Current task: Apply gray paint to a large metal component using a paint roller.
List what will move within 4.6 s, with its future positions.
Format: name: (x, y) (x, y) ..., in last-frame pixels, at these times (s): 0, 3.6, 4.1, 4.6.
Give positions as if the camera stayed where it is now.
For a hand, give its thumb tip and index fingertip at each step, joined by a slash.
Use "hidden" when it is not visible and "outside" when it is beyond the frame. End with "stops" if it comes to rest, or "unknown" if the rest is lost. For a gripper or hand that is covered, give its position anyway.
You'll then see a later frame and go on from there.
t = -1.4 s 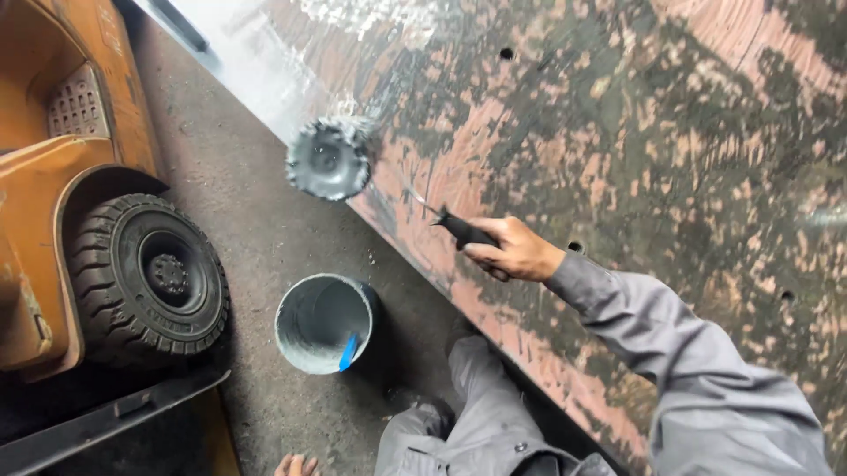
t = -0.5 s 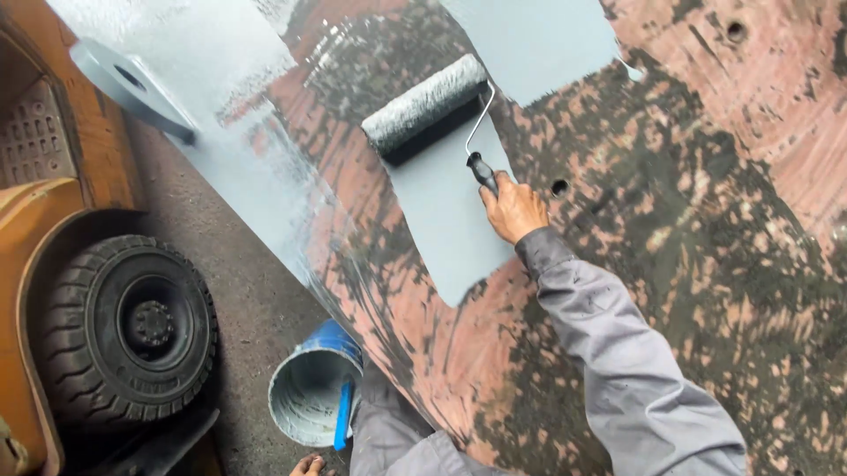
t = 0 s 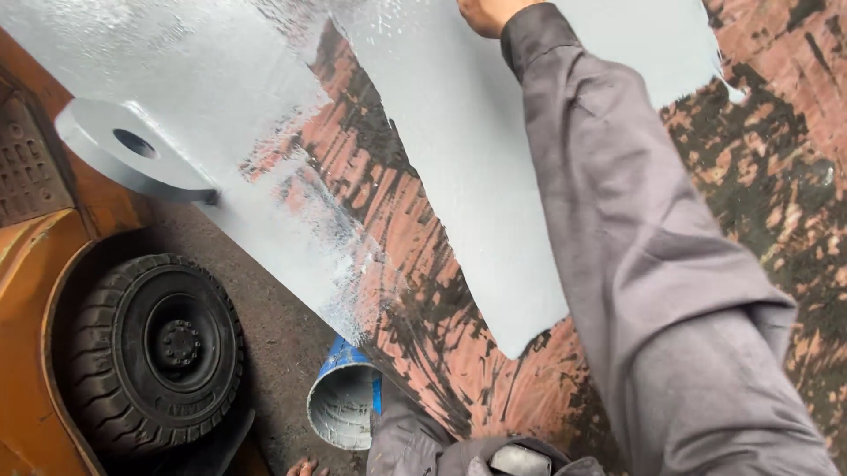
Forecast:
paint roller with black handle: hidden (770, 322) outside (428, 76)
right hand: outside/(474, 3) (846, 433)/outside (565, 29)/(580, 16) (545, 140)/(567, 109)

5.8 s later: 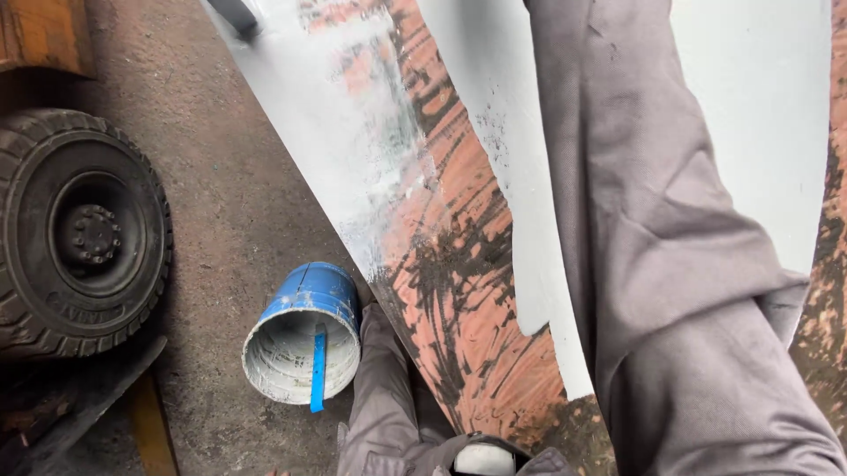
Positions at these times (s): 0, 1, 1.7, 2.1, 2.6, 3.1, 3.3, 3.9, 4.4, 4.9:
paint roller with black handle: hidden (532, 265) (494, 165) (516, 371) (479, 341) (399, 153) (410, 262) (464, 372) (440, 295) (486, 425)
left hand: (280, 442)/(282, 441) outside outside outside unknown
right hand: (521, 80)/(551, 67) (589, 367)/(609, 364) (492, 218)/(523, 195) outside/(572, 462) (532, 448)/(547, 418) (408, 184)/(422, 150) (479, 370)/(497, 335) outside/(539, 467) (438, 323)/(440, 297) outside

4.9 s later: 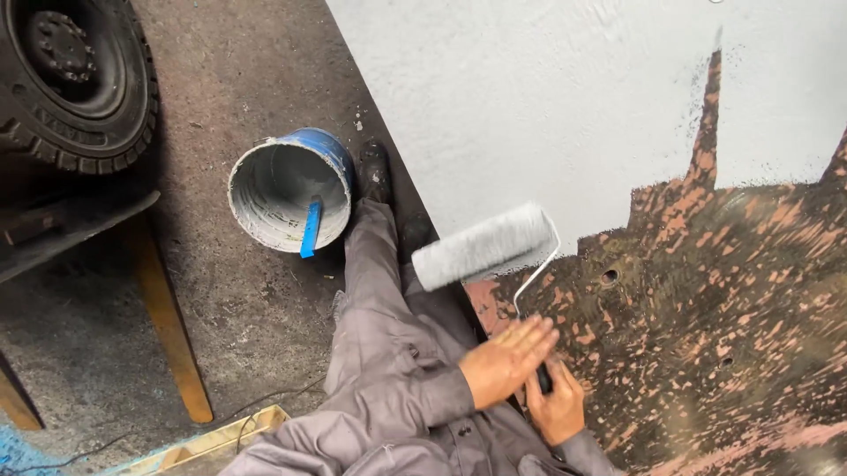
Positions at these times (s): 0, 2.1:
left hand: (518, 361)/(549, 323) (250, 299)/(246, 299)
right hand: (528, 364)/(541, 347) outside

